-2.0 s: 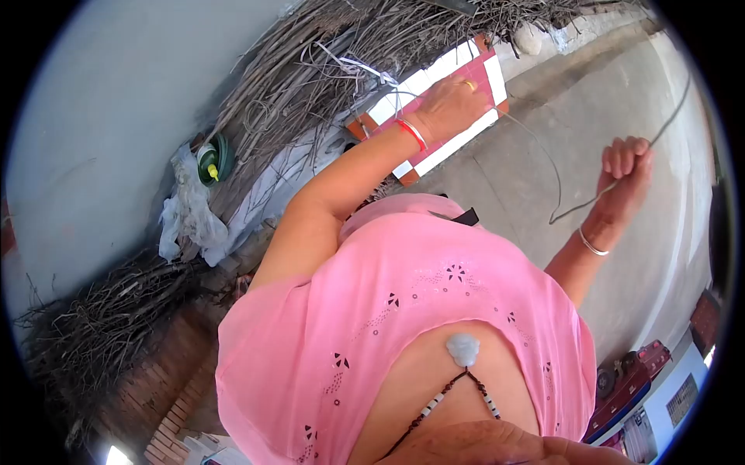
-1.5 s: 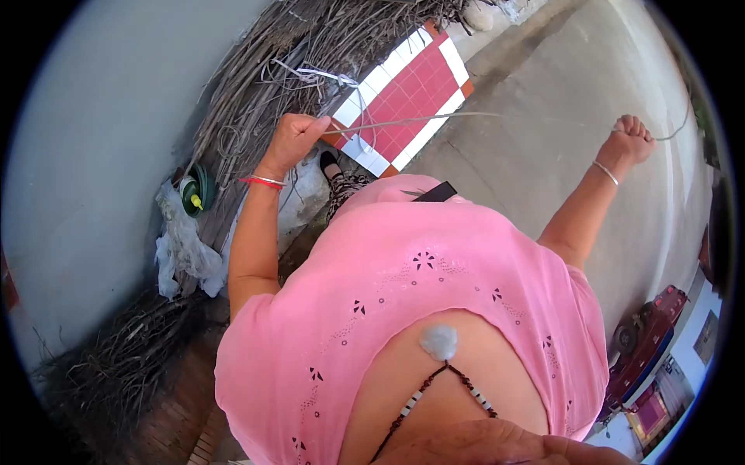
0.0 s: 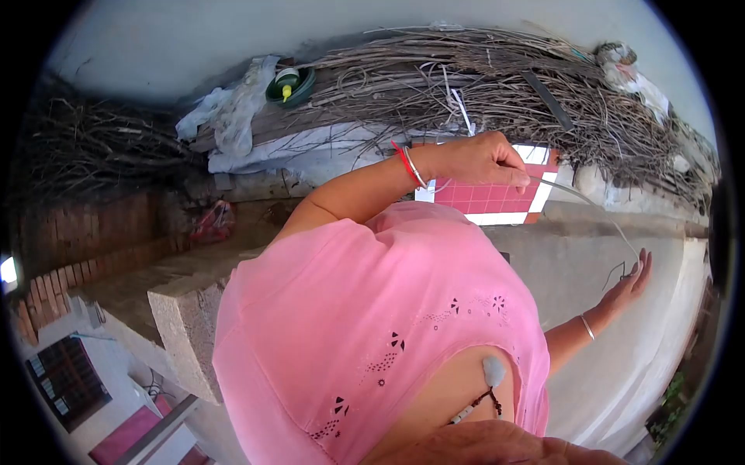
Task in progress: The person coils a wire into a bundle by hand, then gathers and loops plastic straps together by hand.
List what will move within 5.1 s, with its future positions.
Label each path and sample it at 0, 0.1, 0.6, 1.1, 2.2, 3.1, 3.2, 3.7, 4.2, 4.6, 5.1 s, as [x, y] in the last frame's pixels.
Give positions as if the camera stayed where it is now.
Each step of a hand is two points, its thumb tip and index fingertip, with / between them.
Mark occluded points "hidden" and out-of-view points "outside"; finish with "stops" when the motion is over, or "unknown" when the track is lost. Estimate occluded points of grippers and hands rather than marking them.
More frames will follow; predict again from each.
gray wire: [588, 202] [598, 187] [564, 113] [567, 109] [548, 226] [567, 224] [562, 223] [547, 219] [631, 227] [594, 212] [600, 230]
left hand: [526, 180]/[520, 187] [511, 162]/[508, 170] [429, 76]/[433, 87] [436, 72]/[434, 80] [475, 188]/[461, 181] [581, 204]/[569, 193] [584, 195]/[570, 183] [564, 181]/[539, 168] [518, 166]/[505, 158] [528, 239]/[524, 227] [547, 244]/[549, 230]
right hand: [640, 261]/[648, 259] [634, 254]/[623, 247] [592, 244]/[584, 255] [607, 254]/[596, 258] [606, 211]/[606, 196] [581, 233]/[566, 238] [581, 238]/[569, 250] [550, 258]/[549, 266] [640, 312]/[637, 297] [574, 233]/[573, 229] [567, 238]/[562, 241]

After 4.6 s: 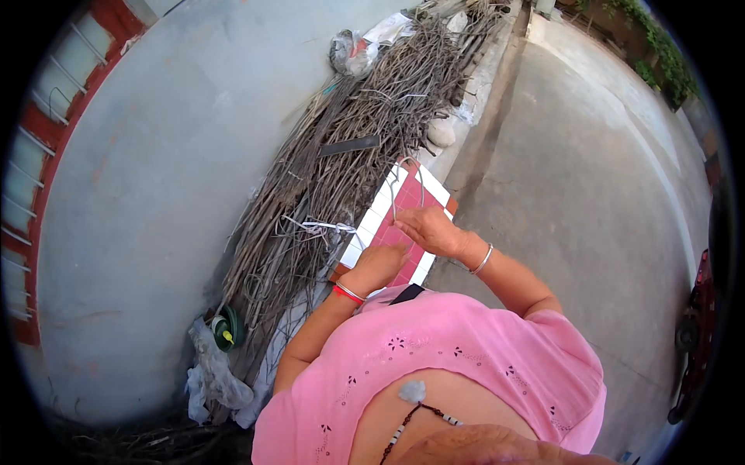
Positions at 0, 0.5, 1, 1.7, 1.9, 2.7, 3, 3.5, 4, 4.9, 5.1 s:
gray wire: [405, 186] [416, 190] [397, 251] [445, 182] [434, 189] [393, 258] [414, 206] [423, 192] [458, 181] [399, 236] [392, 242]
left hand: [406, 257]/[398, 253] [402, 251]/[392, 244] [400, 238]/[380, 234] [364, 239]/[363, 232] [377, 253]/[376, 247] [381, 238]/[380, 230] [349, 230]/[353, 231] [348, 237]/[355, 239] [366, 235]/[357, 231] [387, 228]/[381, 225] [368, 203]/[361, 206]
right hand: [402, 223]/[402, 220] [403, 231]/[410, 234] [406, 228]/[425, 256] [486, 162]/[487, 183] [462, 161]/[455, 184] [399, 228]/[417, 250] [442, 183]/[453, 209] [465, 166]/[470, 185] [505, 156]/[514, 169] [393, 220]/[405, 242] [410, 210]/[425, 231]

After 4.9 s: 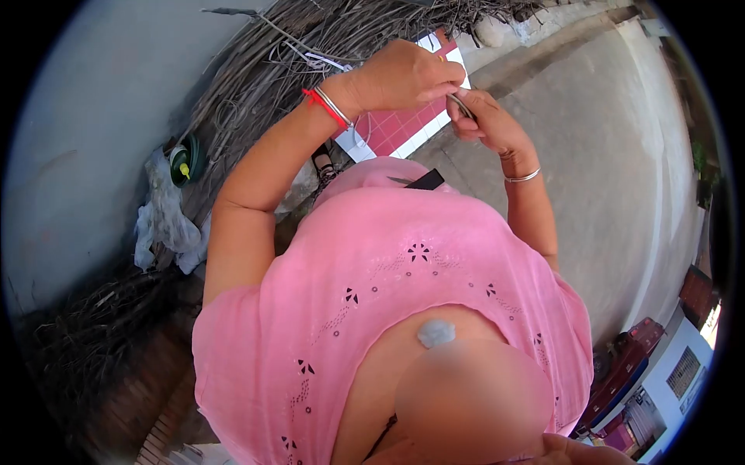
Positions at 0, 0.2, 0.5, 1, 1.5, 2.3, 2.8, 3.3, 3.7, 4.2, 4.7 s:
gray wire: [461, 107] [449, 110] [487, 85] [505, 83] [460, 98] [440, 115] [437, 118] [431, 116] [423, 106] [421, 96] [420, 85]
left hand: [454, 90]/[447, 83] [443, 49]/[427, 48] [409, 56]/[403, 63] [423, 99]/[429, 94] [430, 130]/[427, 127] [418, 123]/[412, 102] [438, 114]/[431, 84] [431, 88]/[410, 81] [425, 58]/[402, 87] [403, 55]/[410, 64] [400, 53]/[398, 68]
right hand: [460, 85]/[462, 117] [487, 85]/[494, 118] [550, 86]/[546, 112] [565, 81]/[556, 95] [454, 63]/[450, 84] [443, 77]/[425, 89] [436, 84]/[431, 110] [440, 109]/[434, 106] [440, 95]/[441, 97] [438, 81]/[430, 83] [465, 67]/[439, 83]

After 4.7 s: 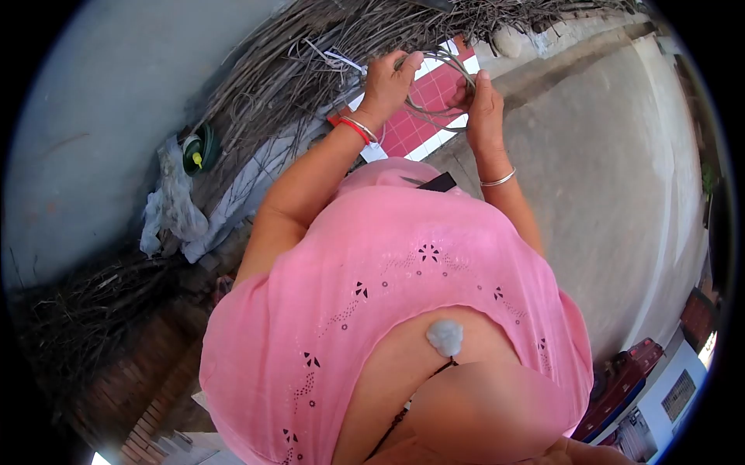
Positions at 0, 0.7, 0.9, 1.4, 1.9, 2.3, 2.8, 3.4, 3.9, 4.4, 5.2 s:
gray wire: [438, 88] [435, 95] [430, 92] [292, 106] [242, 105] stops
knotted white plastic strap: [328, 59] [328, 59] [328, 59] [328, 59] [328, 59] [328, 59] [336, 63] [344, 101] [360, 99] [350, 100] [470, 157]
left hand: [420, 56]/[416, 70] [397, 60]/[411, 83] [394, 68]/[403, 86] [274, 115]/[279, 115] [237, 114]/[240, 116] [256, 122]/[258, 125] [293, 154]/[298, 155] [328, 84]/[322, 99] [325, 79]/[336, 80] [331, 102]/[334, 100] [367, 64]/[369, 64]
right hand: [482, 73]/[456, 88] [480, 63]/[467, 95] [473, 63]/[459, 91] [394, 89]/[387, 93] [360, 98]/[359, 103] [366, 80]/[367, 76] [341, 78]/[336, 76] [339, 115]/[337, 118] [386, 141]/[384, 143] [385, 131]/[379, 139] [444, 168]/[440, 168]

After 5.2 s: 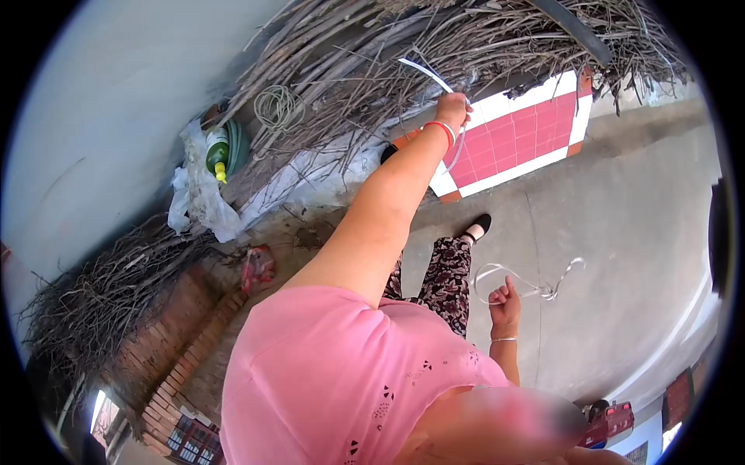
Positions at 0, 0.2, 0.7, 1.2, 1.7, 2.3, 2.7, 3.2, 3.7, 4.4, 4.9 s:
knotted white plastic strap: [542, 291] [531, 297] [563, 295] [597, 259] [641, 258] [611, 398] [620, 413] [605, 400] [573, 426] [567, 421] [577, 393]
white plastic strap: [458, 96] [477, 104] outside [242, 143] stops
left hand: [463, 98]/[465, 94] [471, 120]/[476, 107] [166, 42]/[180, 17] [230, 92]/[238, 86] [495, 332]/[519, 282] [584, 445]/[598, 433] [557, 458]/[561, 437] outside [535, 459]/[557, 446] [537, 449]/[544, 451] [531, 439]/[531, 443]
right hand: [511, 282]/[507, 275] [510, 287]/[506, 280] [525, 281]/[522, 275] [534, 257]/[527, 245] [555, 330]/[546, 313] [555, 422]/[561, 405] [604, 433]/[586, 423] [587, 428]/[596, 414] [581, 436]/[583, 450] [551, 442]/[595, 430] [572, 409]/[604, 379]

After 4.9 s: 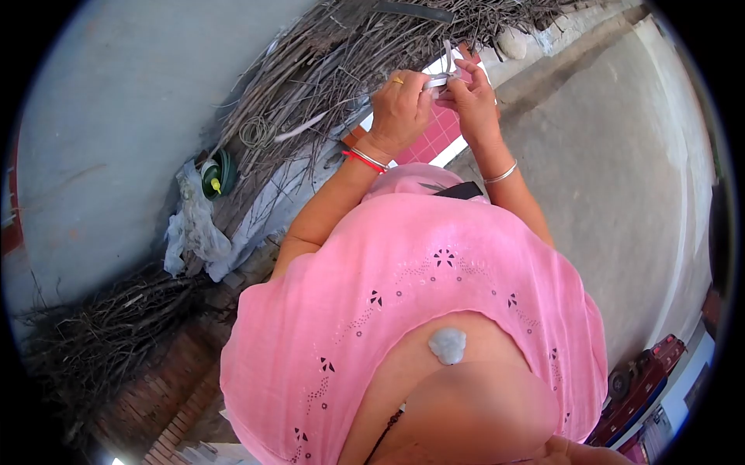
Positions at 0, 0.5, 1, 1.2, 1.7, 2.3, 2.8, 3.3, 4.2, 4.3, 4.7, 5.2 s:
knotted white plastic strap: [446, 77] [446, 84] [450, 86] [458, 84] [464, 83] [463, 92] [439, 97] [447, 97] [458, 79] [461, 77] [463, 82] [466, 75]
left hand: [430, 90]/[426, 84] [449, 104]/[436, 98] [452, 110]/[443, 110] [441, 105]/[436, 114] [439, 110]/[437, 116] [434, 107]/[433, 125] [359, 70]/[384, 84] [294, 80]/[306, 89] [313, 65]/[309, 90] [317, 63]/[312, 87] [267, 78]/[264, 95] [289, 123]/[280, 125]
right hand: [450, 80]/[455, 65] [453, 88]/[456, 69] [455, 86]/[451, 77] [459, 86]/[459, 76] [473, 82]/[477, 72] [482, 80]/[485, 73] [483, 94]/[478, 85] [508, 92]/[507, 83] [541, 78]/[542, 68] [547, 77]/[548, 70] [584, 101]/[584, 103] [576, 94]/[576, 86]

